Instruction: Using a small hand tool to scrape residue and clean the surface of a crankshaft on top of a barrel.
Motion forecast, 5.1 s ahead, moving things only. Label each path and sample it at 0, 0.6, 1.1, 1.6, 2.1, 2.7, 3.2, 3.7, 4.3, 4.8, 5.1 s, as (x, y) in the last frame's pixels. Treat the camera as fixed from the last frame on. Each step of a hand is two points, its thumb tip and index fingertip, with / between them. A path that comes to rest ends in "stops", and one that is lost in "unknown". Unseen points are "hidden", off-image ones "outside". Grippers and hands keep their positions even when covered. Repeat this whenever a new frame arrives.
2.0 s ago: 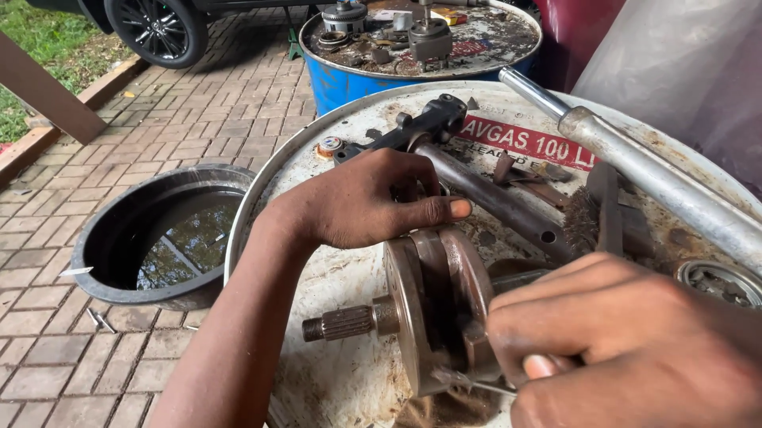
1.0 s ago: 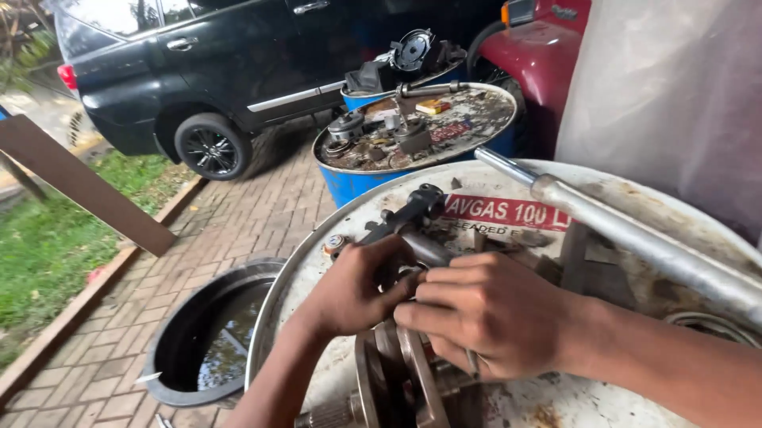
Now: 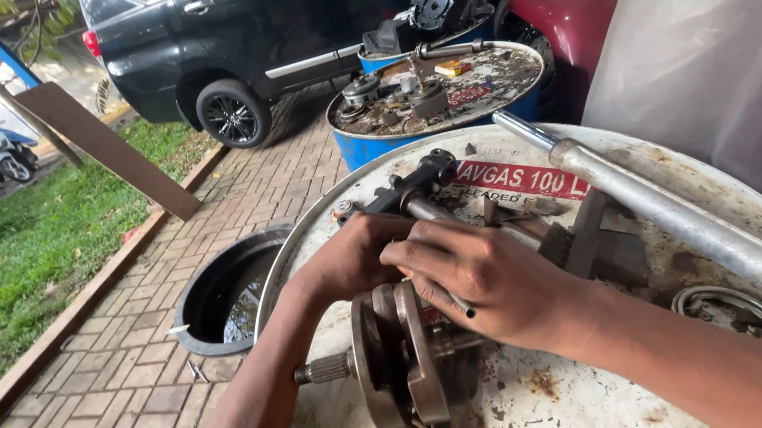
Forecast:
thin metal-handled wire brush: (458, 303) (455, 301) (455, 305) (456, 267) (463, 265) (463, 259) (460, 261) (460, 269) (463, 267) (466, 257) (489, 265)
left hand: (411, 265)/(417, 257) (414, 266)/(400, 264) (412, 273)/(423, 266) (414, 245)/(414, 242) (412, 238)/(415, 225) (411, 244)/(416, 227) (414, 240)/(415, 231) (413, 242)/(412, 232) (409, 241)/(414, 233) (407, 233)/(410, 212) (407, 236)/(411, 222)
right hand: (412, 273)/(384, 255) (408, 269)/(384, 255) (406, 273)/(382, 264) (405, 265)/(405, 240) (420, 255)/(422, 247) (417, 253)/(414, 232) (417, 257)/(409, 233) (416, 257)/(414, 242) (416, 258)/(411, 239) (412, 250)/(407, 231) (396, 317)/(397, 294)

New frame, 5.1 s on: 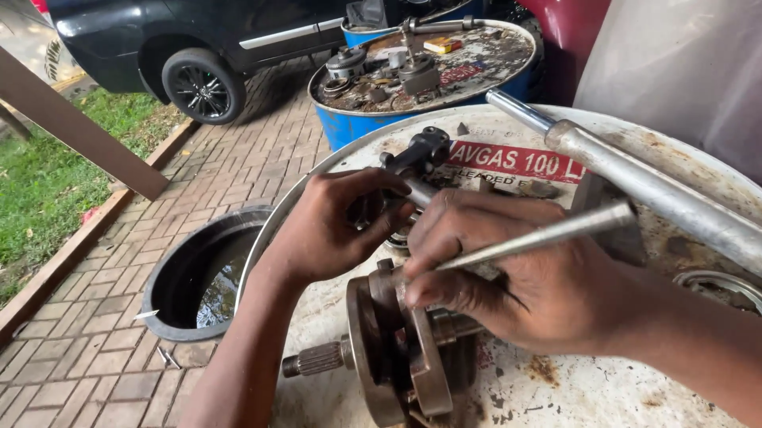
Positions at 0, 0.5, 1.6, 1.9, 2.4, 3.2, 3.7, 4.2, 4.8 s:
thin metal-handled wire brush: (518, 245) (479, 287) (483, 239) (491, 249) (497, 244) (506, 275) (502, 308) (494, 323) (494, 334)
left hand: (408, 214)/(412, 200) (406, 223)/(411, 209) (402, 228)/(409, 224) (398, 231)/(414, 220) (401, 235)/(408, 230) (405, 235)/(413, 228) (412, 237)/(408, 232) stops
right hand: (411, 303)/(409, 277) (393, 318)/(407, 311) (409, 283)/(424, 295) (406, 293)/(420, 299) (412, 285)/(416, 289) (401, 311)/(398, 305) (399, 333)/(390, 341) (389, 315)/(380, 309) (388, 347)/(371, 317)

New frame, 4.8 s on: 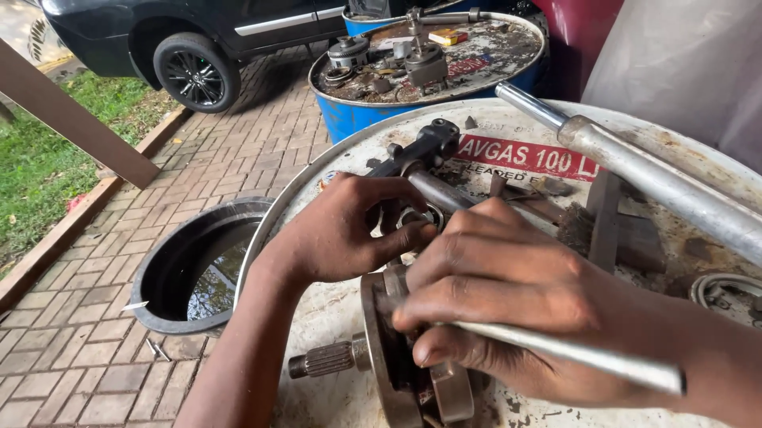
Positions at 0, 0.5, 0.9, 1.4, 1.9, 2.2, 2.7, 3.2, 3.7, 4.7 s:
thin metal-handled wire brush: (542, 344) (538, 351) (524, 351) (546, 375) (531, 369) (514, 364) (540, 378) (539, 344) (542, 352) (523, 263)
right hand: (421, 355)/(398, 320) (410, 356)/(386, 310) (410, 348)/(383, 313) (412, 377)/(378, 331) (422, 377)/(387, 342) (421, 362)/(384, 332) (417, 380)/(385, 345) (415, 354)/(393, 320) (423, 372)/(393, 338) (425, 300)/(405, 265)

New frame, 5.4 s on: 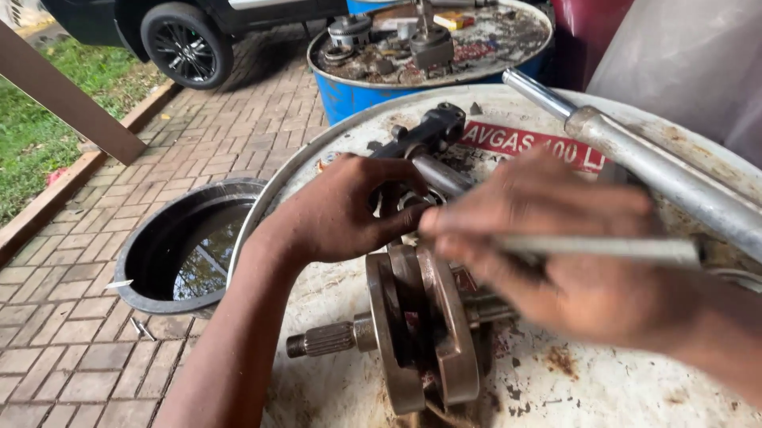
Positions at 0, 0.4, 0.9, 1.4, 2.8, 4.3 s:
thin metal-handled wire brush: (560, 246) (571, 266) (591, 242) (583, 350) (589, 237) (572, 285)
left hand: (432, 214)/(434, 203) (433, 216)/(430, 206) (433, 212)/(425, 206) (436, 210)/(417, 209) (434, 211)/(428, 205) (432, 206)/(421, 200)
right hand: (443, 264)/(432, 239) (438, 276)/(425, 250) (447, 271)/(431, 241) (429, 331)/(401, 293) (457, 257)/(433, 232) (454, 301)/(455, 293)

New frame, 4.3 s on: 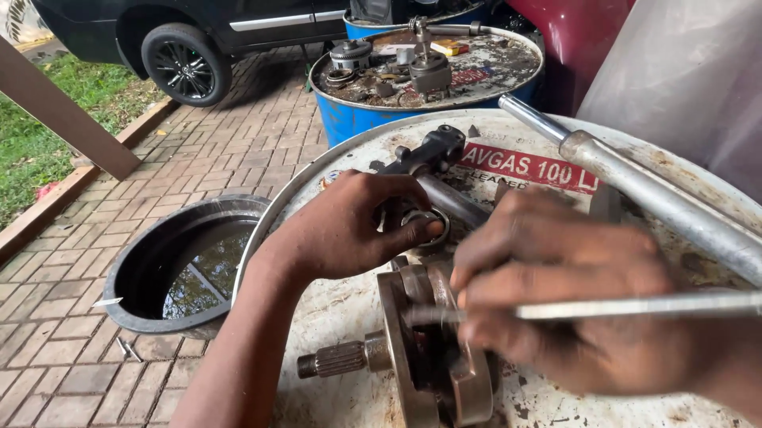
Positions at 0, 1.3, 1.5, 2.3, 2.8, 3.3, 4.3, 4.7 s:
thin metal-handled wire brush: (583, 309) (587, 307) (584, 385) (556, 382) (581, 307) (541, 278) (496, 365) (489, 372)
left hand: (439, 228)/(428, 222) (441, 233)/(432, 225) (440, 234)/(433, 224) (443, 241)/(432, 230) (440, 237)/(423, 230) (440, 239)/(425, 233) (437, 241)/(413, 236) (438, 239)/(411, 234)
right hand: (471, 323)/(469, 315) (464, 302)/(475, 292) (456, 369)/(492, 367) (444, 347)/(489, 351) (469, 315)/(494, 329) (481, 299)/(476, 275) (438, 354)/(445, 329) (416, 369)/(430, 336)

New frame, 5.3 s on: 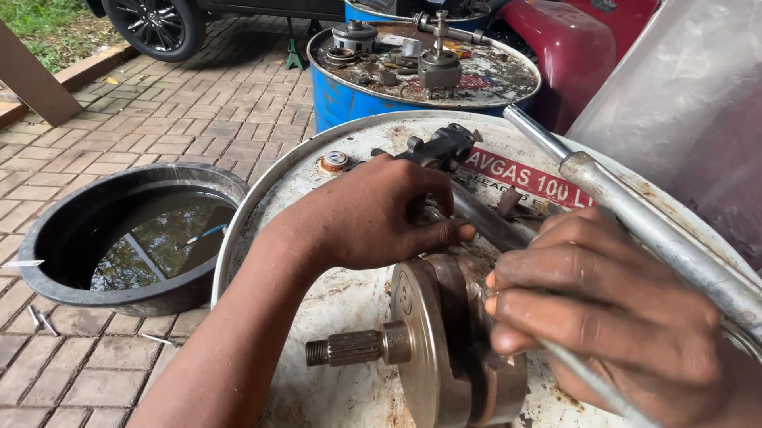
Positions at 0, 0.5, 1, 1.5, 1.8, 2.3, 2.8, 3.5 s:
thin metal-handled wire brush: (577, 366) (584, 389) (566, 404) (587, 396) (581, 396) (571, 409) (573, 413) (632, 348)
right hand: (484, 319)/(493, 303) (483, 374)/(502, 357) (483, 395)/(497, 379) (494, 374)/(507, 349) (491, 376)/(497, 349) (497, 390)/(496, 363) (484, 405)/(501, 384) (505, 340)/(493, 314)

